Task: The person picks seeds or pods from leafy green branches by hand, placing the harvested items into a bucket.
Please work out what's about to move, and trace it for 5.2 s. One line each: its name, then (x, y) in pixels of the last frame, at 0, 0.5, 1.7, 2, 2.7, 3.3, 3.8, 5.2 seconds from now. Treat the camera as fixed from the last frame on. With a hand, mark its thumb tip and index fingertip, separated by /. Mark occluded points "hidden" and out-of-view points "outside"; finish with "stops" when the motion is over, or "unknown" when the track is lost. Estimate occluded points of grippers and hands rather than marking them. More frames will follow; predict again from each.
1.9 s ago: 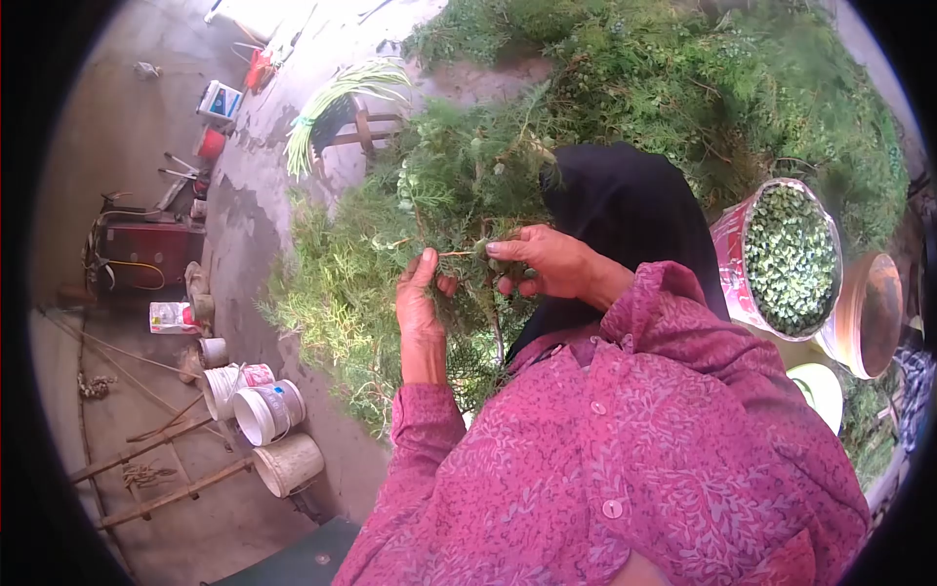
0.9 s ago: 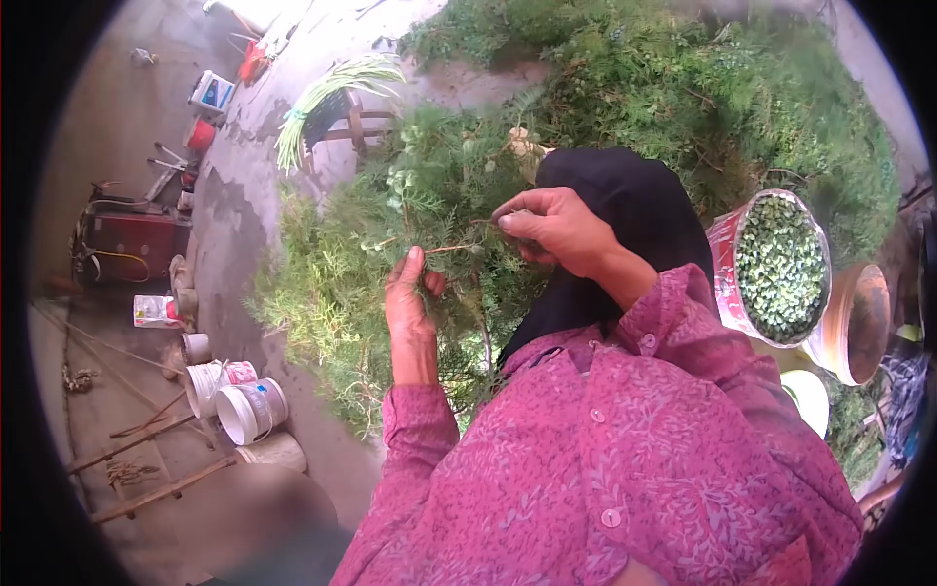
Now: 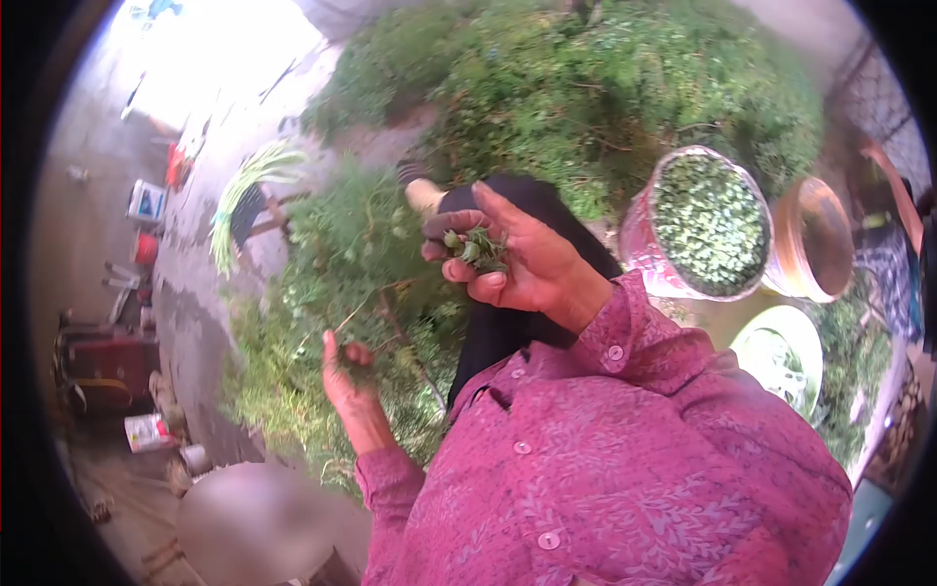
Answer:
leafy cypress branch with seed pods: (356, 278) (367, 295) (347, 305) (352, 303) (362, 288) (355, 295) (367, 289) (369, 285)
handful of green seed pods: (476, 248) (756, 216) hidden hidden hidden hidden hidden hidden
left hand: (325, 334)/(336, 339) (305, 339)/(324, 360) (313, 341)/(327, 353) (316, 338)/(328, 346) (325, 329)/(334, 337) (315, 342)/(329, 346) (328, 327)/(343, 341) (327, 329)/(344, 339)
right hand: (483, 185)/(440, 224) (784, 197)/(758, 195) (409, 389)/(410, 365) (385, 391)/(390, 374) (403, 364)/(409, 367) (416, 348)/(398, 350) (398, 371)/(402, 359) (407, 333)/(405, 342)

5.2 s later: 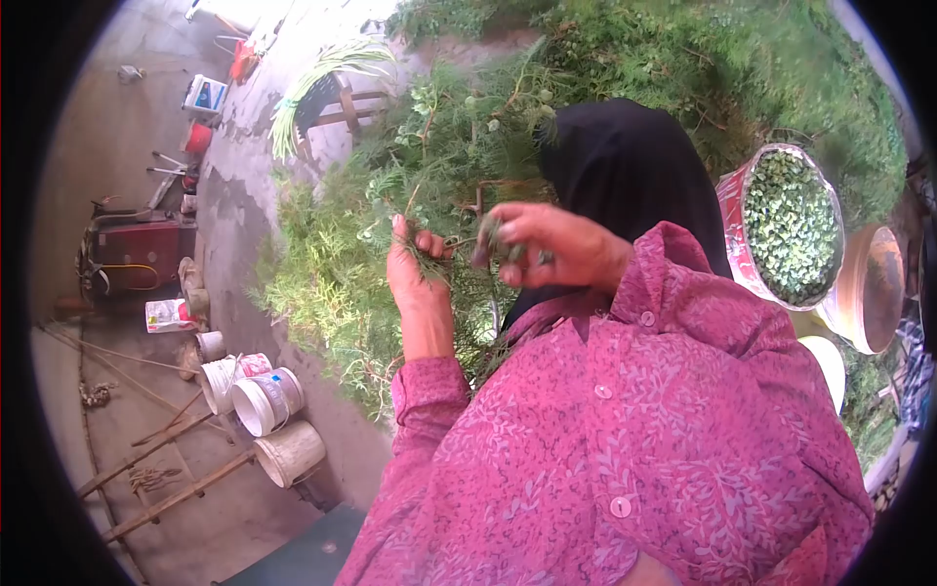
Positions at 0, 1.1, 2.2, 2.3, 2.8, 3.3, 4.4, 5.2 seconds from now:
leafy cypress branch with seed pods: (451, 179) (425, 187) (477, 171) (477, 172) (454, 184) (454, 189) (457, 189) (462, 183)
handful of green seed pods: (501, 242) (520, 212) hidden hidden (532, 231) hidden hidden hidden
left hand: (393, 216)/(409, 231) (367, 237)/(383, 249) (477, 208)/(479, 201) (480, 215)/(476, 202) (449, 215)/(451, 210) (455, 211)/(453, 206) (457, 214)/(457, 209) (468, 214)/(465, 211)
right hand: (496, 231)/(489, 242) (513, 184)/(517, 194) (490, 233)/(489, 222) (494, 238)/(493, 230) (518, 213)/(506, 218) (480, 262)/(489, 263) (491, 221)/(498, 229) (474, 275)/(479, 267)

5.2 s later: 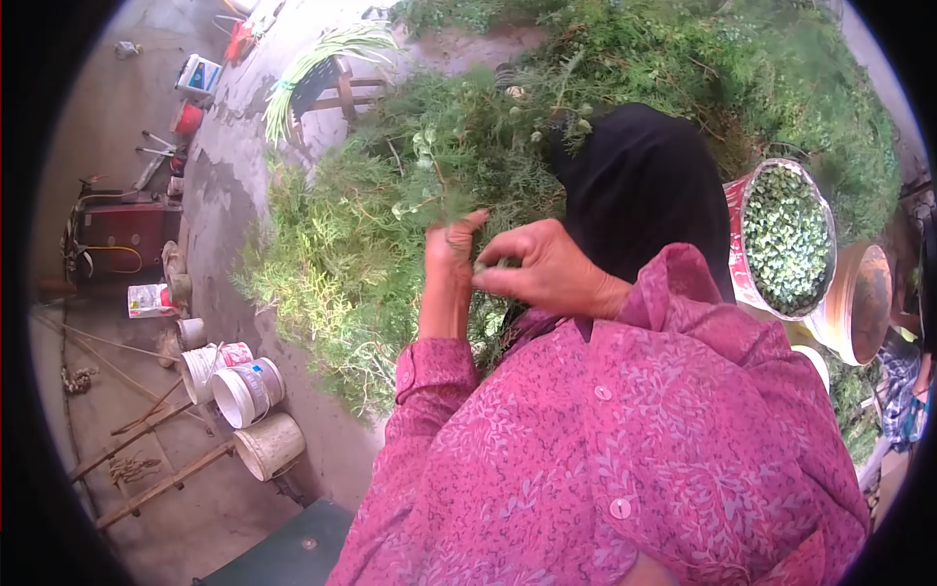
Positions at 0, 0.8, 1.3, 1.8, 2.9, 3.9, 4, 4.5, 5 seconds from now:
leafy cypress branch with seed pods: (471, 176) (456, 176) (492, 170) (475, 190) (504, 178) (489, 187) stops
left hand: (476, 208)/(472, 204) (449, 222)/(440, 216) (468, 237)/(471, 209) (465, 243)/(466, 213) (501, 234)/(496, 210) (469, 223)/(465, 222) (478, 224)/(474, 222) (478, 236)/(473, 227) (483, 238)/(477, 230)
right hand: (489, 272)/(492, 264) (821, 206)/(828, 202) (663, 100)/(653, 104) (518, 183)/(524, 190) (537, 229)/(524, 201) (544, 183)/(524, 194) (523, 175)/(514, 191) (498, 242)/(511, 236) (501, 249)/(510, 239)

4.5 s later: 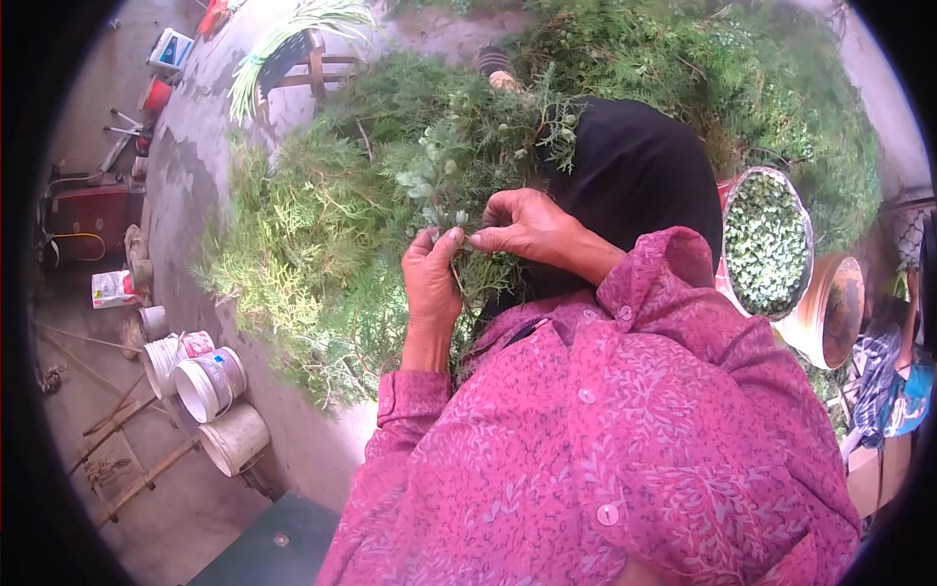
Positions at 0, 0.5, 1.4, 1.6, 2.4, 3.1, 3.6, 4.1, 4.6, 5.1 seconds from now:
handful of green seed pods: hidden hidden (504, 241) (516, 217) hidden hidden hidden hidden hidden hidden
left hand: (455, 233)/(451, 222) (462, 235)/(455, 226) (474, 240)/(466, 228) (466, 240)/(458, 230) (496, 230)/(480, 217) (475, 231)/(472, 221) (484, 234)/(480, 228) (487, 238)/(481, 231) (461, 219)/(463, 211) (484, 226)/(486, 215)
right hand: (478, 239)/(491, 232) (481, 248)/(491, 236) (488, 218)/(493, 227) (504, 196)/(496, 202) (476, 231)/(485, 220) (495, 218)/(497, 221) (484, 213)/(487, 210) (482, 228)/(485, 228) (473, 221)/(467, 215) (484, 217)/(493, 206)

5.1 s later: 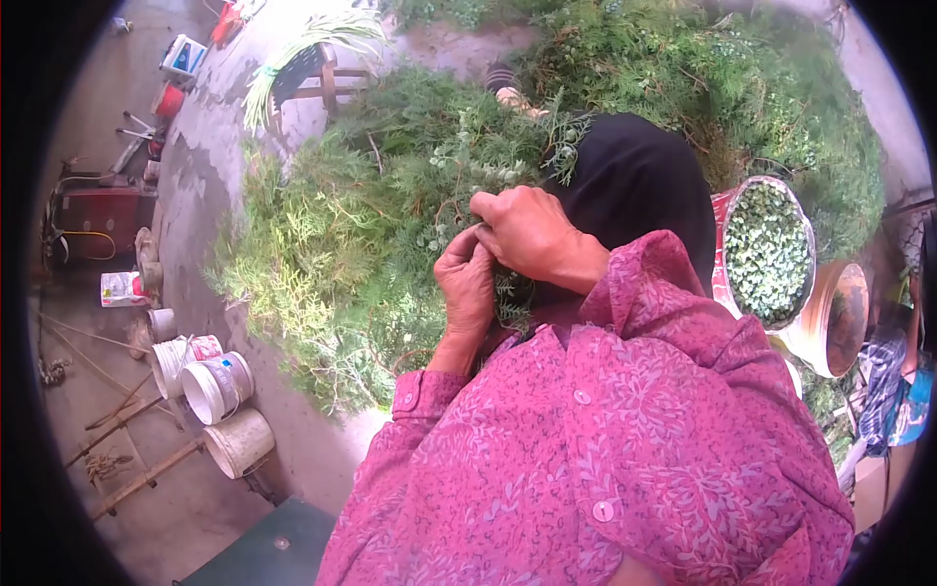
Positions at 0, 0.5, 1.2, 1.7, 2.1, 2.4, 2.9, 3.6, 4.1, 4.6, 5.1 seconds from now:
left hand: (486, 235)/(488, 225) (462, 225)/(465, 217) (473, 226)/(478, 218) (458, 234)/(463, 228) (435, 228)/(441, 235) (458, 229)/(461, 233) (438, 232)/(441, 232) (472, 239)/(474, 236) (477, 246)/(477, 246) (434, 241)/(449, 237) (490, 249)/(490, 237)
right hand: (485, 227)/(494, 217) (763, 134)/(752, 133) (707, 161)/(707, 152) (501, 242)/(507, 221) (519, 238)/(501, 234) (490, 225)/(484, 211) (533, 190)/(515, 181) (488, 210)/(486, 204) (486, 242)/(475, 230) (723, 131)/(710, 126) (793, 208)/(802, 197)

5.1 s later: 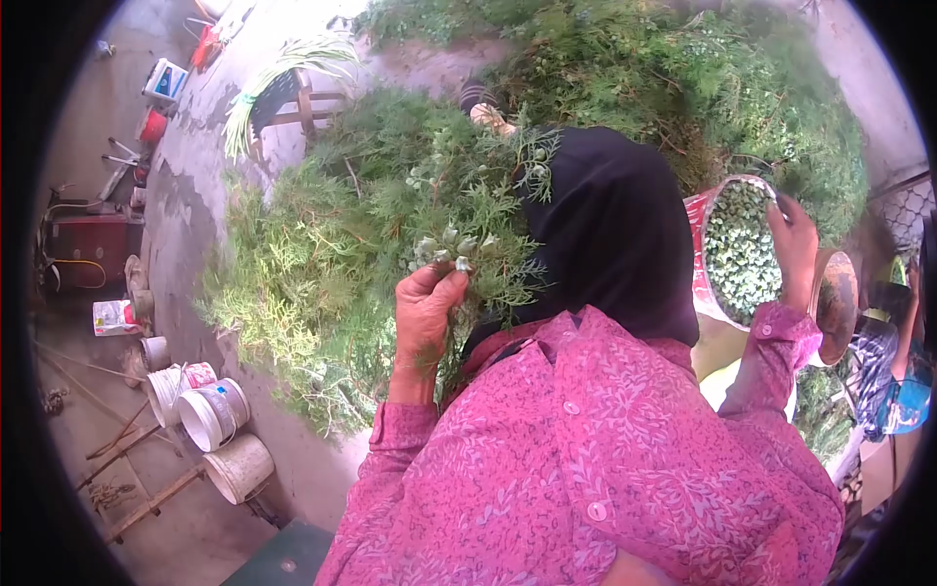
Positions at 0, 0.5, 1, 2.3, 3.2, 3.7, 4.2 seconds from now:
leafy cypress branch with seed pods: (466, 212) (453, 215) (454, 215) (456, 219) (456, 223) (453, 232) (461, 231)
handful of green seed pods: hidden hidden hidden hidden hidden (507, 250) (490, 289)
left hand: (463, 275)/(462, 263) (460, 285)/(462, 272) (460, 276)/(461, 265) (468, 298)/(471, 279) (461, 305)/(466, 291) (440, 311)/(451, 306) (454, 303)/(469, 312)
right hand: (770, 207)/(779, 194) (481, 264)/(487, 235) (494, 232)/(485, 230) (483, 268)/(487, 279) (474, 274)/(473, 267) (485, 224)/(475, 233) (463, 274)/(445, 273)

